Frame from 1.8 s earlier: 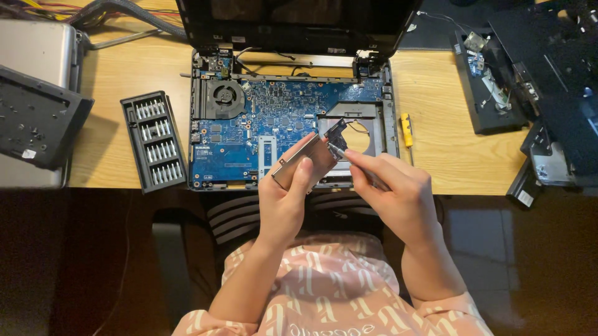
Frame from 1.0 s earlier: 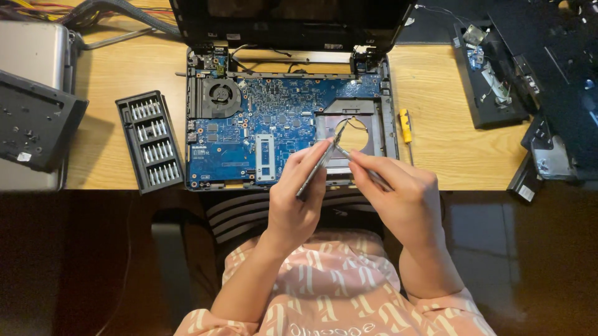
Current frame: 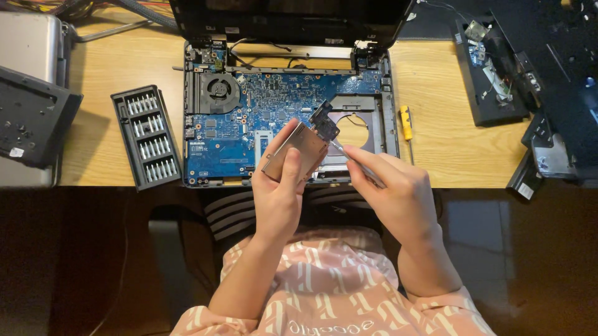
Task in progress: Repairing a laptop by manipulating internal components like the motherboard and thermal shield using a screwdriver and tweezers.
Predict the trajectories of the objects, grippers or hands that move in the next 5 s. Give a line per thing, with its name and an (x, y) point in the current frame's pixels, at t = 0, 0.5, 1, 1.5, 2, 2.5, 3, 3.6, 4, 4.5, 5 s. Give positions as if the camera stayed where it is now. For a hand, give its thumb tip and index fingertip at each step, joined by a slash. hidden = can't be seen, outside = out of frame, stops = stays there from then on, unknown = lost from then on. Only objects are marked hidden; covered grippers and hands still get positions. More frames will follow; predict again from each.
black and silver card reader module with small circuit board: (299, 149) (307, 153) (308, 155) (309, 158) (308, 158) (301, 155) (306, 159) (310, 166) (311, 167) (290, 146) (324, 151)
silver precision screwdriver: (360, 164) (359, 165) (360, 165) (358, 165) (358, 165) (355, 162) (357, 162) (358, 167) (360, 166) (436, 120) (432, 120)
left hand: (295, 151)/(294, 121) (314, 162)/(310, 132) (314, 160)/(318, 138) (315, 164)/(318, 140) (317, 160)/(320, 137) (303, 158)/(314, 136) (314, 162)/(318, 139) (313, 169)/(317, 141) (316, 170)/(318, 142) (291, 146)/(294, 120) (328, 157)/(330, 132)
right hand: (351, 164)/(349, 148) (349, 165)/(348, 149) (350, 165)/(350, 152) (348, 163)/(351, 154) (348, 165)/(352, 154) (348, 163)/(341, 144) (348, 161)/(344, 142) (342, 161)/(341, 144) (345, 162)/(345, 146) (432, 123)/(434, 112) (378, 148)/(378, 125)

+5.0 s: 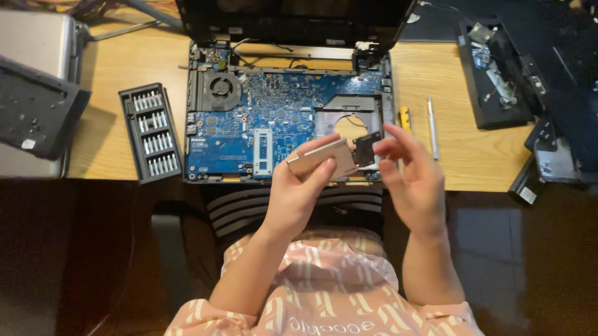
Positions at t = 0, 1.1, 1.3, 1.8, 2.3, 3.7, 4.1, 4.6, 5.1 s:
black and silver card reader module with small circuit board: (329, 158) (367, 188) (351, 192) (350, 178) (328, 184) (266, 163) (276, 152) (256, 136) (230, 157)
left hand: (333, 164)/(335, 139) (346, 193)/(352, 171) (346, 187)/(348, 174) (283, 173)/(317, 166) (301, 177)/(309, 175) (238, 179)/(246, 169) (258, 189)/(262, 183) (236, 191)/(229, 177) (200, 196)/(206, 171)
right hand: (383, 156)/(384, 133) (391, 170)/(393, 166) (356, 185)/(360, 178) (362, 195)/(360, 175) (330, 207)/(335, 182) (276, 187)/(275, 148) (294, 148)/(301, 117) (274, 161)/(270, 113) (254, 180)/(235, 140)

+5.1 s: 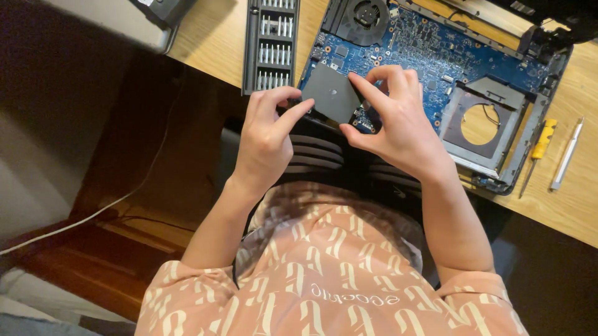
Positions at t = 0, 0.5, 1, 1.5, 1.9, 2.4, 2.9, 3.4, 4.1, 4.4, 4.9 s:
left hand: (283, 122)/(308, 98) (287, 124)/(308, 102) (302, 123)/(318, 94) (299, 123)/(316, 95) (301, 123)/(317, 94) (306, 123)/(327, 91) (327, 123)/(344, 91) (331, 129)/(353, 98) (346, 143)/(363, 111) (345, 145)/(361, 120) (339, 146)/(362, 114)
right hand: (346, 130)/(352, 76) (352, 129)/(350, 96) (355, 122)/(350, 93) (356, 124)/(351, 92) (358, 121)/(352, 92) (356, 118)/(355, 90) (398, 131)/(377, 109) (407, 136)/(385, 120) (427, 147)/(408, 143) (551, 161)/(529, 151) (563, 159)/(567, 153)

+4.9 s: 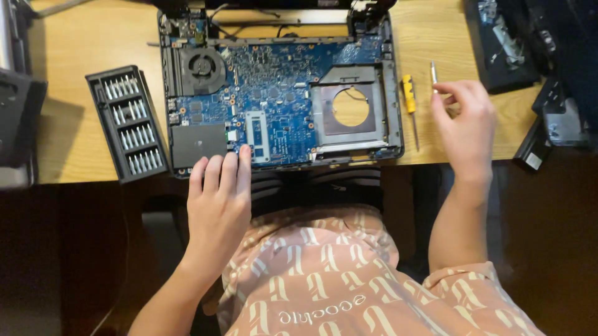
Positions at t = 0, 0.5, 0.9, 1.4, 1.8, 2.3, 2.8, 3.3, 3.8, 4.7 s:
silver precision screwdriver: (435, 86) (447, 86) (457, 92) (353, 169) (345, 182) (322, 190) (304, 198) (336, 164) (343, 147) (344, 144)
black tray of screws: (13, 117) (13, 117) (13, 117) (13, 117) (13, 117) (13, 117) (13, 117) (13, 117) (13, 117) (83, 109)
left hand: (238, 182)/(241, 146) (245, 179)/(246, 146) (284, 166)/(286, 141) (309, 156)/(312, 157) (301, 168)/(302, 175) (290, 179)/(286, 185) (271, 208)/(259, 218) (190, 195)/(185, 205) (34, 169)/(19, 182) (163, 168)/(139, 153)
right hand: (440, 96)/(440, 90) (434, 95)/(443, 85) (447, 94)/(453, 88) (348, 172)/(349, 155) (334, 194)/(342, 166) (328, 186)/(324, 180) (326, 180)/(315, 176) (355, 165)/(346, 158) (360, 143)/(356, 141) (360, 140)/(353, 136)

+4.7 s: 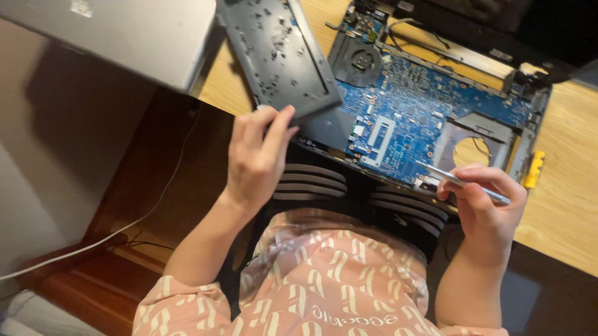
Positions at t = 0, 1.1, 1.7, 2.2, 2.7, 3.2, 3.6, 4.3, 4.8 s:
silver precision screwdriver: (464, 184) (508, 203) (506, 201) (505, 198) (502, 196) (501, 196) (504, 199) (518, 183) (486, 200)
black tray of screws: (278, 51) (439, 135) (423, 135) stops
left hand: (290, 128)/(287, 106) (391, 204)/(398, 182) (408, 148)/(414, 141) (402, 135)/(415, 125) (416, 140)/(419, 136) (426, 129)/(425, 117) (443, 121)/(432, 118) (447, 180)/(451, 193) (440, 212)/(442, 213)
right hand: (473, 187)/(463, 180) (519, 209)/(506, 200) (518, 206)/(507, 199) (518, 203)/(506, 196) (515, 201)/(502, 193) (512, 200)/(501, 193) (515, 202)/(503, 195) (533, 221)/(505, 199) (444, 214)/(458, 213)

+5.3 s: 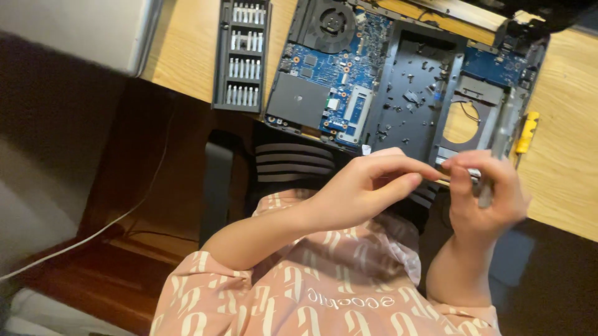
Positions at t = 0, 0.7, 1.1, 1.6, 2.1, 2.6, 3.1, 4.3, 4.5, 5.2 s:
silver precision screwdriver: (487, 189) (448, 113) (496, 113) (501, 119) (500, 119) (501, 117) (500, 117) (500, 119) (501, 118) (508, 136)
left hand: (417, 183)/(432, 182) (363, 104)/(372, 82) (402, 84)/(406, 67) (395, 62)/(402, 50) (375, 52)/(384, 38) (386, 60)/(398, 52) (401, 49)/(401, 46) (384, 115)/(387, 108) (385, 111)/(392, 103) (384, 96)/(389, 81)
right hand: (458, 160)/(469, 162) (413, 137)/(423, 132) (461, 127)/(463, 127) (469, 131)/(469, 131) (471, 131)/(468, 131) (471, 131)/(470, 131) (471, 130)/(469, 130) (473, 132)/(469, 133) (474, 132)/(470, 132) (506, 134)/(495, 123)

